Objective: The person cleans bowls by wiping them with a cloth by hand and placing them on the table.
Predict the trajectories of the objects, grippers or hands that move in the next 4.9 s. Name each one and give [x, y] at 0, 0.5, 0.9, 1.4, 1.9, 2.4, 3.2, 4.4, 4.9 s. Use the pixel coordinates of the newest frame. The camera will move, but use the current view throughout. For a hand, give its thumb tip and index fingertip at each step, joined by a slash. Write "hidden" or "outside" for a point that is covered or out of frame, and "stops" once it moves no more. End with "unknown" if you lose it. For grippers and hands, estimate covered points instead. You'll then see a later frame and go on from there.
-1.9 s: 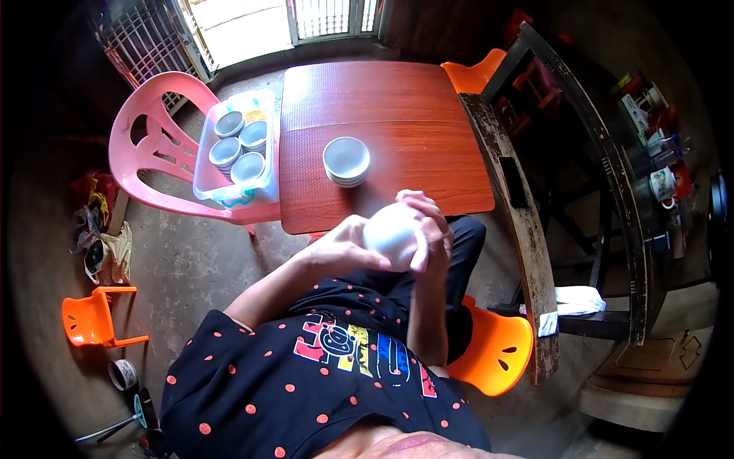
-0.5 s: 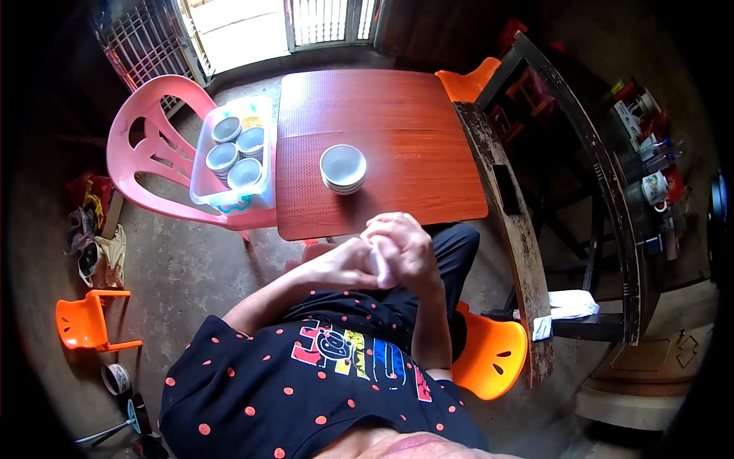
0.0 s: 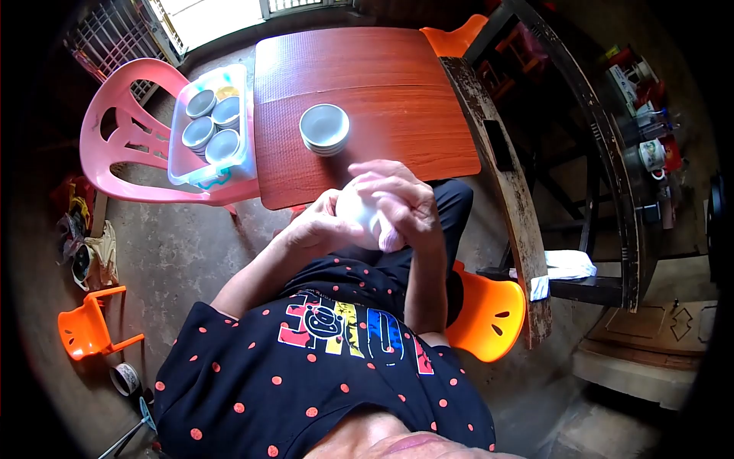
white ceramic bowl: [359, 216] [355, 212] [377, 215] [360, 197] [376, 202] [376, 221] [349, 221] [368, 231] [350, 217]
pink cloth: [388, 224] [366, 205] [394, 204] [395, 211] [410, 194] [388, 192] [366, 227] [375, 214] [375, 233]
left hand: [356, 229]/[376, 204] [369, 240]/[375, 222] [377, 252]/[375, 240] [343, 213]/[372, 180] [370, 245]/[375, 227] [371, 253]/[372, 240] [360, 256]/[380, 214] [366, 260]/[367, 245] [356, 246]/[372, 216]
right hand: [384, 202]/[367, 184] [365, 201]/[357, 178] [395, 182]/[366, 179] [385, 228]/[385, 193] [413, 191]/[387, 172] [401, 182]/[367, 175] [369, 212]/[353, 192] [381, 189]/[379, 203] [371, 215]/[356, 195]

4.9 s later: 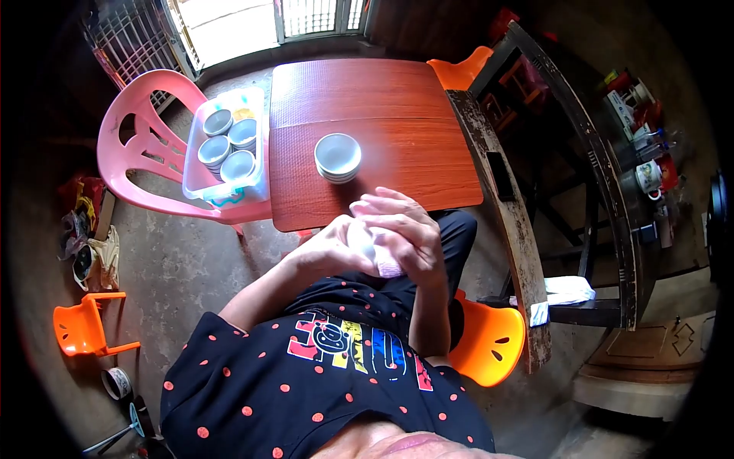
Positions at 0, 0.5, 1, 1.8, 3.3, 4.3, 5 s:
white ceramic bowl: [364, 240] [365, 248] [359, 239] [386, 218] [376, 235] [389, 225] [379, 199]
pink cloth: [387, 255] [381, 257] [370, 248] [419, 220] [401, 224] [412, 208] [402, 202]
left hand: [368, 267]/[383, 240] [347, 255]/[381, 218] [349, 256]/[380, 226] [384, 253]/[392, 235] [372, 269]/[381, 251] [380, 261]/[387, 248] [379, 222]/[382, 200]
right hand: [384, 238]/[371, 219] [383, 237]/[369, 221] [374, 237]/[367, 215] [431, 216]/[407, 192] [406, 213]/[388, 203] [385, 218]/[389, 189] [395, 214]/[408, 191]

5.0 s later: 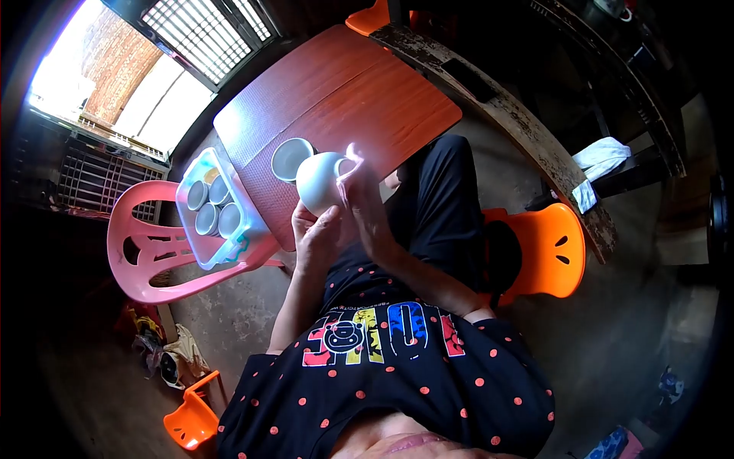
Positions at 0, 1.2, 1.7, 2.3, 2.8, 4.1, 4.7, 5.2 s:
white ceramic bowl: [325, 184] [337, 194] [313, 200] [301, 198] [322, 176] [346, 158] [355, 141] hidden
pink cloth: [351, 172] [375, 195] [332, 195] [305, 218] [340, 181] [346, 179] [368, 119] [356, 175]
left hand: [331, 207]/[329, 183] [330, 225]/[335, 196] [279, 193]/[302, 172] [293, 199]/[297, 182] [315, 174]/[307, 154] [335, 129]/[355, 135] [350, 136]/[352, 122] [345, 121]/[364, 122]
right hand: [347, 188]/[354, 157] [357, 155]/[335, 172] [332, 190]/[327, 175] [309, 248]/[301, 226] [347, 163]/[330, 164] [352, 200]/[342, 169] [371, 142]/[360, 145] [351, 179]/[352, 158]

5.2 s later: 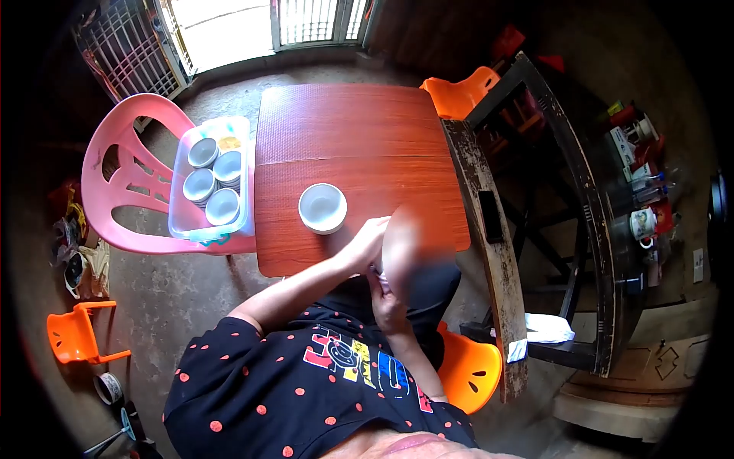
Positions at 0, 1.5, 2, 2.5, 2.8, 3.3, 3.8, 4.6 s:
white ceramic bowl: hidden [407, 247] [411, 253] [412, 254] [407, 260] [399, 260] [409, 264] [385, 272]
pink cloth: [382, 275] [421, 258] [435, 266] [437, 263] [433, 264] [424, 261] [430, 258] [392, 264]
left hand: [403, 228]/[412, 231] [396, 222]/[408, 230] [403, 258]/[412, 237] [404, 264]/[408, 224] [396, 291]/[420, 244] [389, 287]/[418, 241] [398, 288]/[418, 235] [392, 285]/[399, 270]
right hand: [375, 275]/[387, 259] [398, 271]/[402, 261] [426, 271]/[421, 262] [417, 274]/[418, 267] [427, 272]/[426, 262] [419, 274]/[416, 264] [425, 270]/[417, 263] [389, 267]/[399, 255]

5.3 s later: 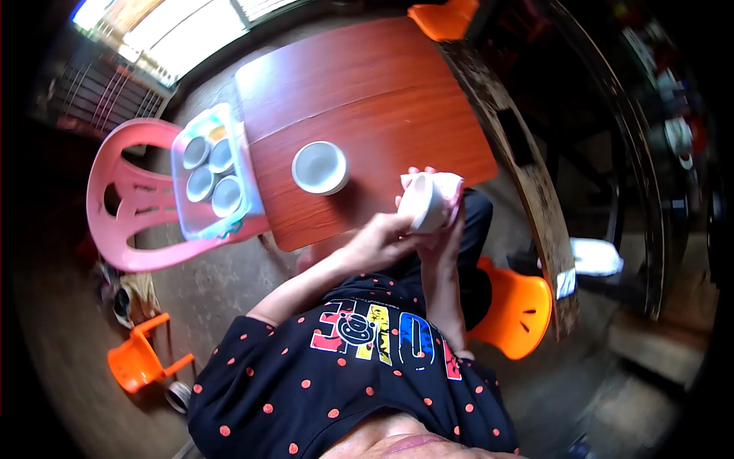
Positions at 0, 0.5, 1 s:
white ceramic bowl: [421, 204] [295, 159] [207, 149]
pink cloth: [448, 193] [417, 205] [478, 229]
left hand: [423, 239]/[431, 220] [306, 200]/[312, 183] [219, 158]/[217, 152]
right hand: [460, 190]/[428, 174] [444, 191]/[422, 183] [500, 223]/[492, 221]

